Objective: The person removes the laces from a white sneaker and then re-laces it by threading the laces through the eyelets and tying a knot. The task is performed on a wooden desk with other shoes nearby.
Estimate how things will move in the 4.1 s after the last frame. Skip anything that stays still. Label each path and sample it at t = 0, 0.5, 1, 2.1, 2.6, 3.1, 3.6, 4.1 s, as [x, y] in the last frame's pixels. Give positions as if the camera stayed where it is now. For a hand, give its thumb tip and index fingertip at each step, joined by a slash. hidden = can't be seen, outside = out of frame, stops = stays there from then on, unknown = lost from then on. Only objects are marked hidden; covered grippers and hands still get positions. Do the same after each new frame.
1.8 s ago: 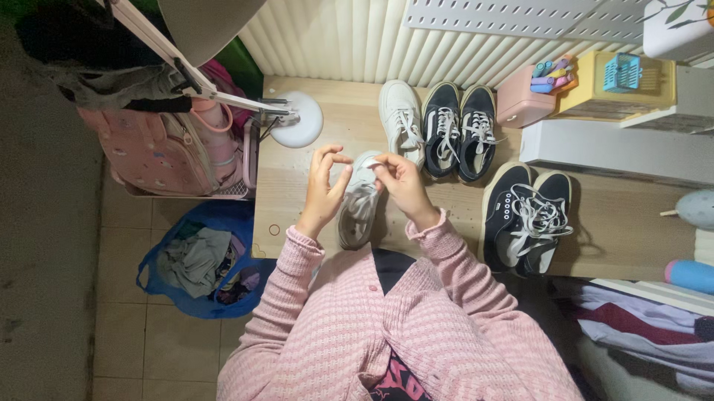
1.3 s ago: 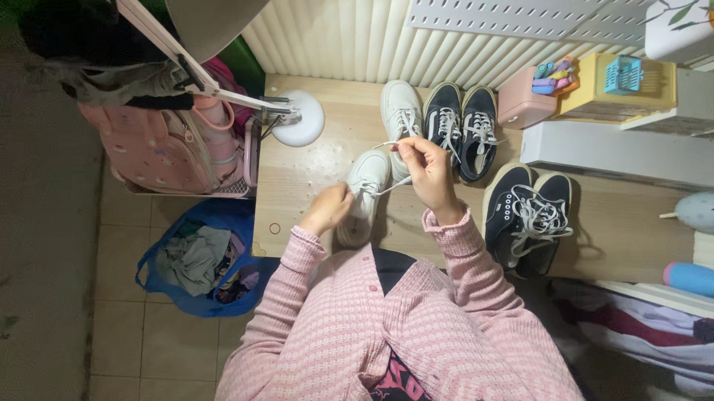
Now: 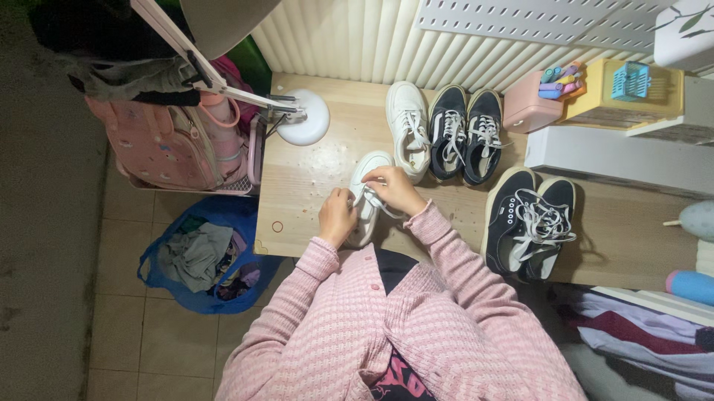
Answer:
white shoelace: [374, 198] [362, 200] [359, 198] [361, 192] [364, 195] [382, 198] [379, 192] [370, 187]
left hand: [354, 208]/[351, 199] [355, 209]/[354, 205] [355, 207]/[352, 203] [354, 203]/[353, 197] [354, 204]/[350, 201] [355, 202]/[352, 197] [382, 208]/[381, 202] [355, 181]/[360, 176]
right hand: [369, 184]/[364, 180] [361, 190]/[359, 190] [364, 195]/[360, 193] [360, 205]/[362, 199] [380, 196]/[372, 196] [437, 187]/[436, 196] [396, 179]/[386, 182] [388, 192]/[380, 186]

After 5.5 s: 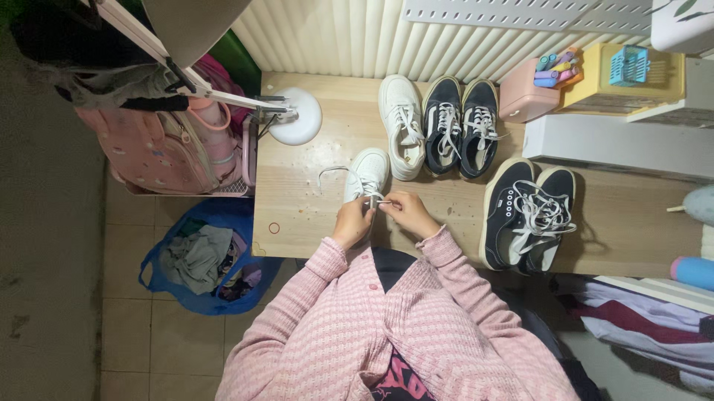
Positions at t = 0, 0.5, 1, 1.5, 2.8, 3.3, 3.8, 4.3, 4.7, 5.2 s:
white shoelace: [367, 192] [368, 192] [367, 192] [368, 193] [365, 189] [367, 190] [360, 195] [352, 194] [365, 187] [373, 188]
left hand: [373, 209]/[369, 198] [373, 209]/[369, 198] [373, 209]/[370, 199] [374, 210]/[371, 200] [366, 205]/[367, 203] [368, 206]/[363, 204] [336, 192]/[336, 195] [304, 166]/[309, 179] [353, 160]/[360, 167] [361, 180]/[352, 176]
right hand: [384, 205]/[384, 202] [381, 204]/[382, 202] [383, 204]/[380, 202] [383, 199]/[379, 198] [378, 202]/[376, 198] [372, 207]/[375, 201] [368, 210]/[376, 192] [367, 210]/[376, 187] [361, 209]/[362, 199] [391, 174]/[380, 181]

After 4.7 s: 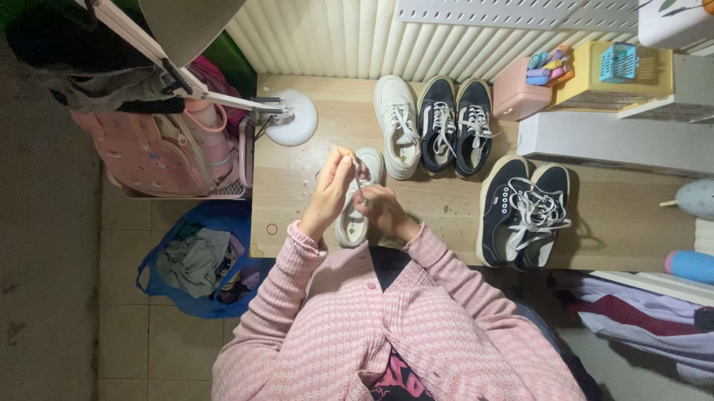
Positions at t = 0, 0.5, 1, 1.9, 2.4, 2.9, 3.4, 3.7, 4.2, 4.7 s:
white sneaker: [358, 198] [357, 198] [357, 198] [343, 197] [345, 194] [347, 187] stops
white shoelace: [359, 187] [367, 189] [377, 191] [338, 206] [334, 203] [343, 184] stops
left hand: [347, 160]/[354, 167] [356, 180]/[346, 177] [361, 177]/[369, 182] [332, 216]/[330, 213] [336, 216]/[334, 209] [332, 201]/[331, 199] [340, 202]/[335, 199] stops
right hand: [356, 210]/[356, 199] [385, 174]/[374, 182] [401, 162]/[391, 153] [334, 196]/[334, 191] [338, 201]/[337, 195] [343, 198]/[342, 186] [345, 198]/[346, 193] [347, 195]/[349, 183] [343, 198]/[346, 193] [343, 199]/[344, 194]

